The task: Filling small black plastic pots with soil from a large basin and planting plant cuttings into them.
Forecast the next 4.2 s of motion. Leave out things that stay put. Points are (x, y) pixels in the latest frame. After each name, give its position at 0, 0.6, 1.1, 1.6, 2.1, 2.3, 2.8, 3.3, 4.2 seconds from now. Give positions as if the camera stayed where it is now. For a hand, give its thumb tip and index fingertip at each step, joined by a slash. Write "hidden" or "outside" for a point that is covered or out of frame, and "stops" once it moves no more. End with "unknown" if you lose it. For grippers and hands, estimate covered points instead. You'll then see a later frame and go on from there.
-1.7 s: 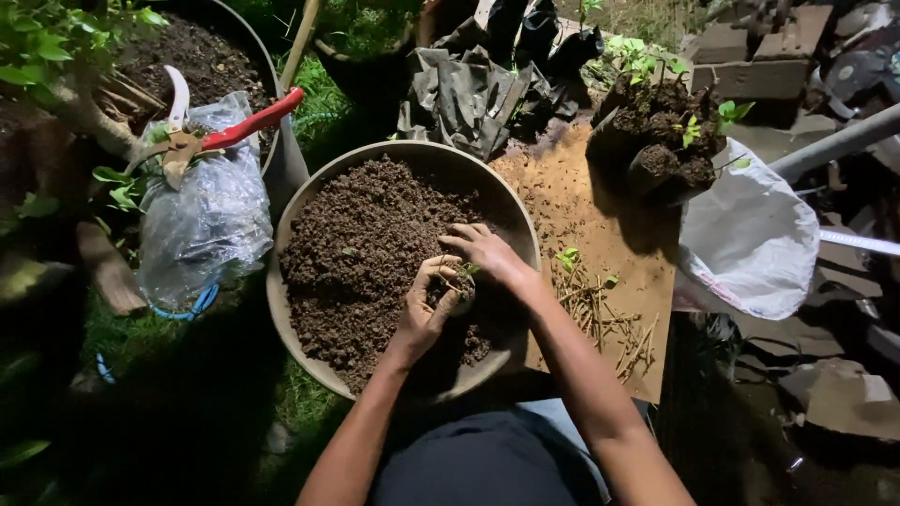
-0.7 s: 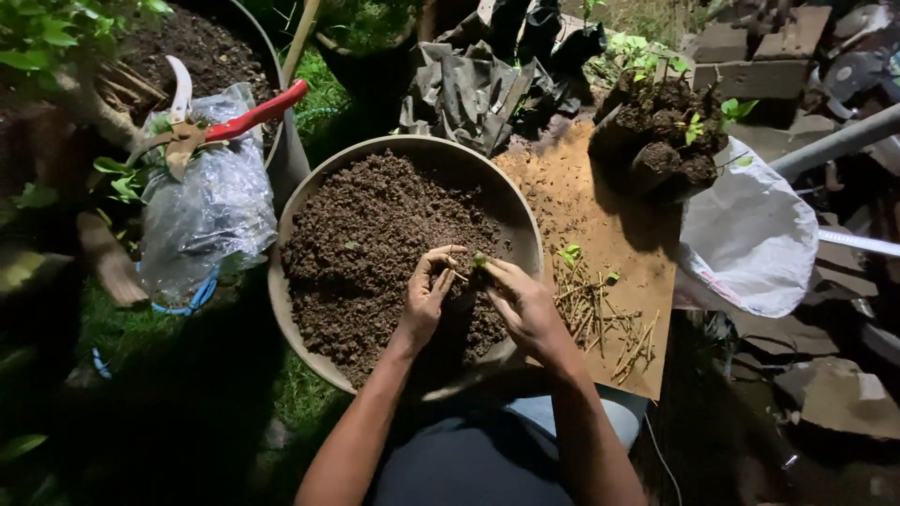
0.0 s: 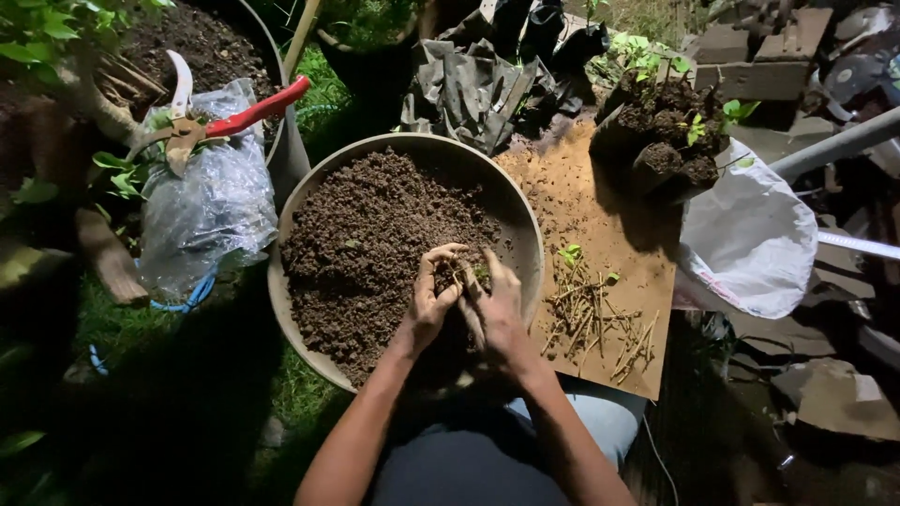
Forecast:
left hand: (460, 287)/(456, 260) (448, 271)/(451, 241) (453, 264)/(448, 238) (445, 275)/(459, 247) (456, 288)/(458, 253) (462, 293)/(460, 255) (455, 310)/(461, 254) (482, 302)/(443, 250) (454, 270)/(467, 249)
right hand: (462, 283)/(480, 250) (473, 258)/(460, 238) (461, 245)/(452, 225) (478, 273)/(477, 240) (463, 278)/(482, 241) (477, 313)/(486, 248) (532, 284)/(494, 254) (500, 270)/(479, 241) (473, 267)/(459, 246)

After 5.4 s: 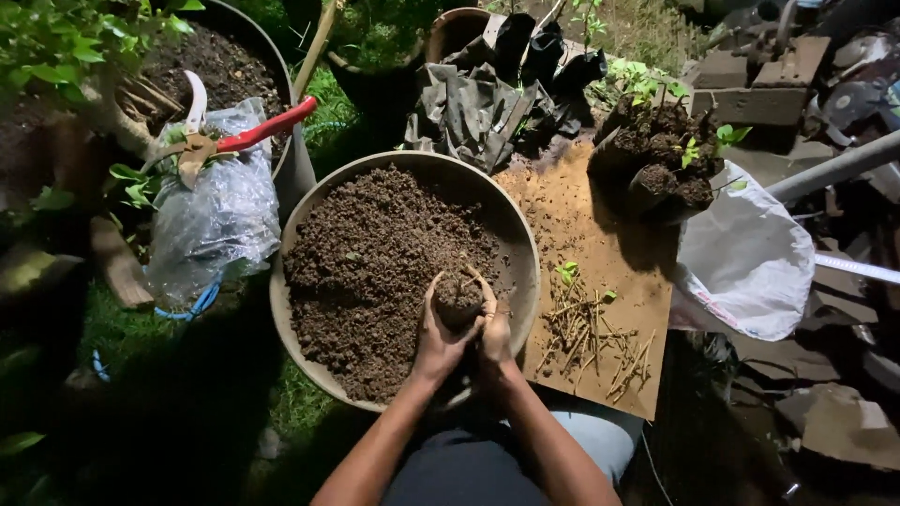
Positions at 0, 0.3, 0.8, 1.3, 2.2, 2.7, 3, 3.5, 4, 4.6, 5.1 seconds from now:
left hand: (487, 324)/(446, 280) (475, 321)/(427, 289) (482, 313)/(435, 278) (482, 322)/(442, 268) (415, 285)/(453, 274) (425, 279)/(458, 276) (424, 280)/(457, 277) (420, 291)/(442, 276) (419, 317)/(450, 275) (407, 295)/(456, 277) (406, 292)/(453, 278)
right hand: (507, 287)/(469, 260) (480, 309)/(456, 255) (471, 254)/(457, 241) (497, 316)/(485, 319) (482, 289)/(482, 253) (490, 280)/(490, 242) (463, 273)/(459, 242) (443, 274)/(434, 248) (466, 248)/(451, 234) (503, 325)/(489, 327) (483, 305)/(478, 281)

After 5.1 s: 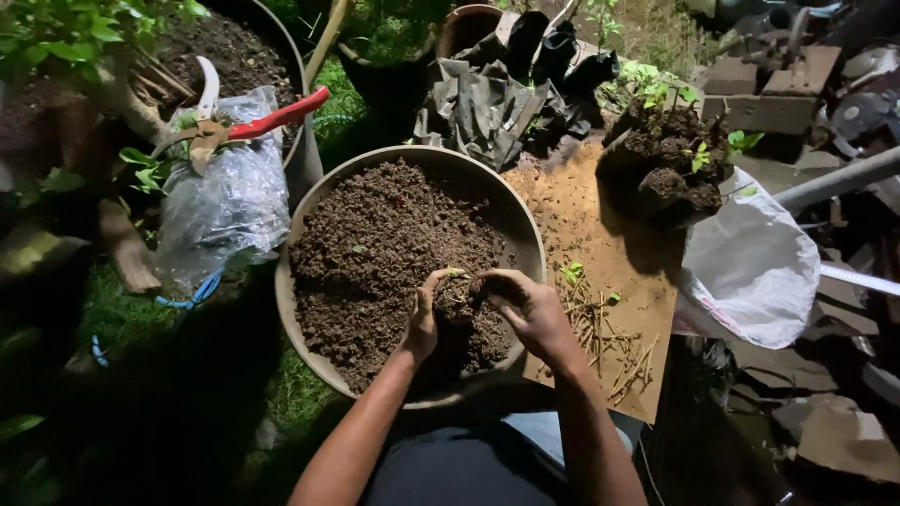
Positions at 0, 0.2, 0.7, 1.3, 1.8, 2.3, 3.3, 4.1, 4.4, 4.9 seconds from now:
left hand: (413, 284)/(460, 271) (414, 283)/(459, 271) (422, 283)/(460, 265) (426, 282)/(460, 262) (458, 325)/(457, 262) (484, 318)/(452, 261) (431, 284)/(447, 264) (449, 327)/(470, 271) (483, 331)/(460, 271) (478, 319)/(467, 271)
right hand: (490, 300)/(486, 275) (483, 288)/(478, 276) (484, 268)/(466, 259) (472, 283)/(466, 254) (511, 270)/(500, 250) (498, 337)/(486, 332) (509, 262)/(476, 224) (472, 331)/(484, 267) (478, 337)/(477, 262) (462, 322)/(471, 266)

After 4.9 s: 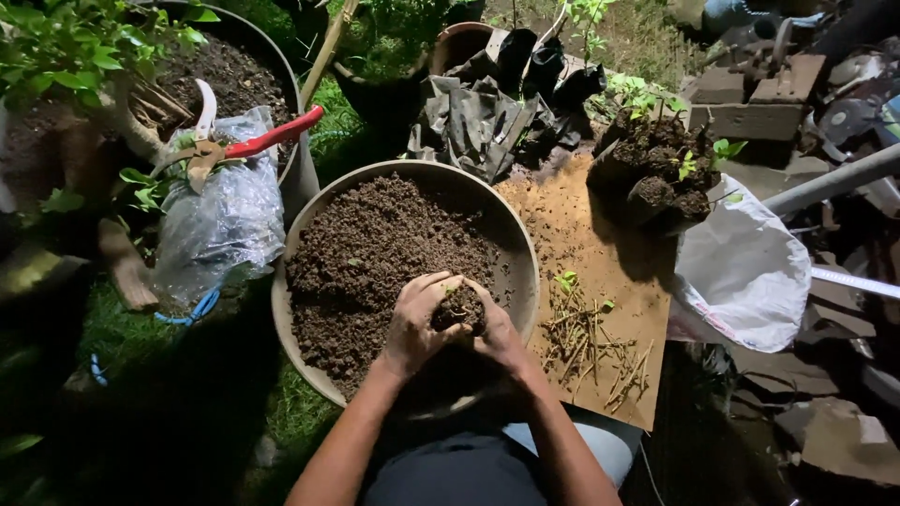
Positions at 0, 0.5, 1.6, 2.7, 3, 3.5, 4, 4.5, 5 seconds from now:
left hand: (472, 329)/(460, 282) (442, 287)/(458, 269) (457, 309)/(463, 276) (429, 313)/(443, 280) (433, 304)/(446, 282) (440, 305)/(443, 275) (476, 327)/(444, 274) (478, 324)/(441, 280) (471, 324)/(436, 283)
right hand: (457, 332)/(465, 277) (460, 342)/(466, 273) (471, 346)/(465, 280) (444, 349)/(454, 285) (457, 349)/(454, 275) (453, 318)/(457, 275) (488, 267)/(482, 251) (484, 281)/(483, 280) (474, 233)/(469, 230)

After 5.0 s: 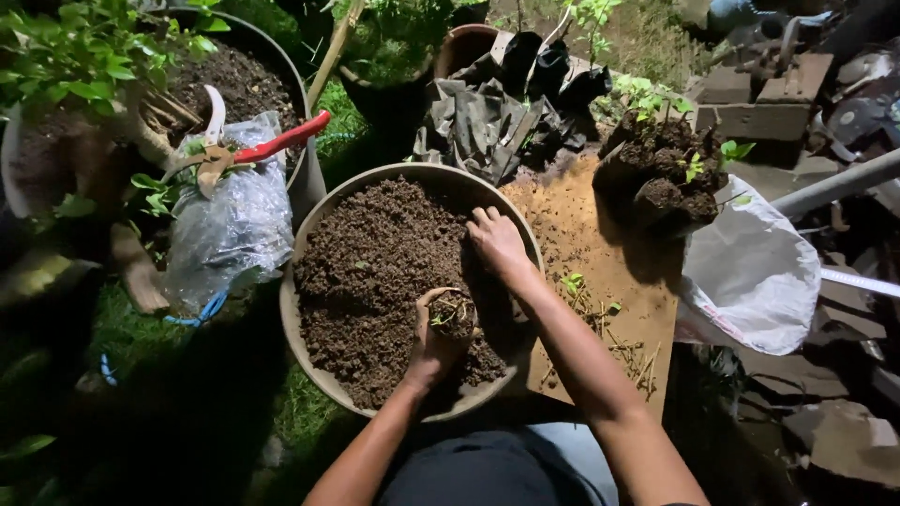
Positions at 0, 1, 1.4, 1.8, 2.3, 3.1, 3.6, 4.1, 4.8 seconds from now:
left hand: (476, 328)/(441, 287) (477, 331)/(445, 283) (477, 333)/(444, 280) (480, 333)/(452, 286) (481, 336)/(463, 290) (483, 346)/(461, 286) (476, 333)/(442, 271) (479, 334)/(449, 278) (471, 334)/(452, 280)
right hand: (479, 236)/(473, 234) (497, 312)/(491, 299) (469, 298)/(455, 279) (483, 311)/(472, 296) (489, 315)/(476, 304) (464, 341)/(474, 288) (458, 347)/(451, 285) (455, 344)/(454, 279) (458, 336)/(470, 281)

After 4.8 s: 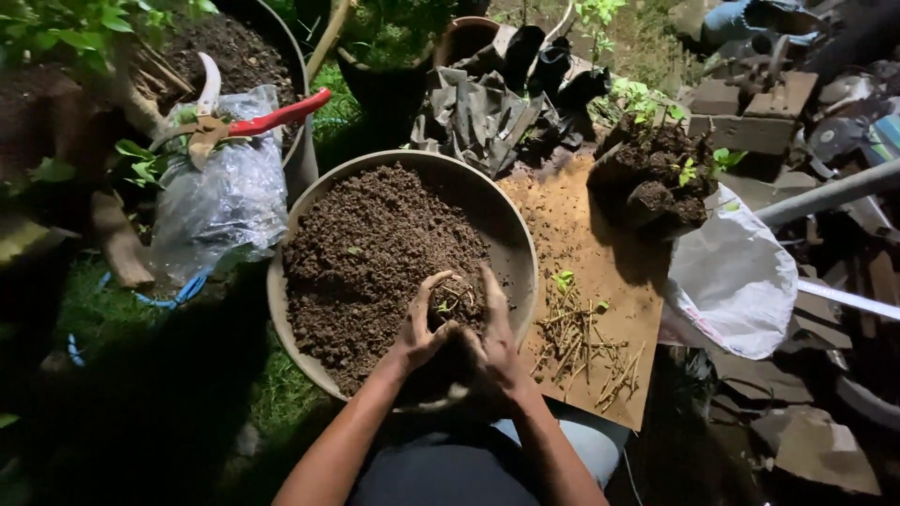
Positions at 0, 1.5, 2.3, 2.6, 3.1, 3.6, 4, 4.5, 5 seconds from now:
left hand: (466, 324)/(450, 269) (432, 293)/(445, 267) (457, 323)/(443, 277) (478, 325)/(450, 273) (479, 313)/(444, 263) (477, 326)/(450, 269) (476, 317)/(453, 271) (447, 302)/(452, 269) (435, 310)/(449, 270)
right hand: (454, 326)/(469, 271) (470, 284)/(450, 268) (497, 284)/(467, 262) (490, 265)/(479, 258) (497, 326)/(482, 321) (481, 312)/(476, 293) (479, 294)/(473, 282) (482, 312)/(485, 265) (471, 342)/(470, 281)

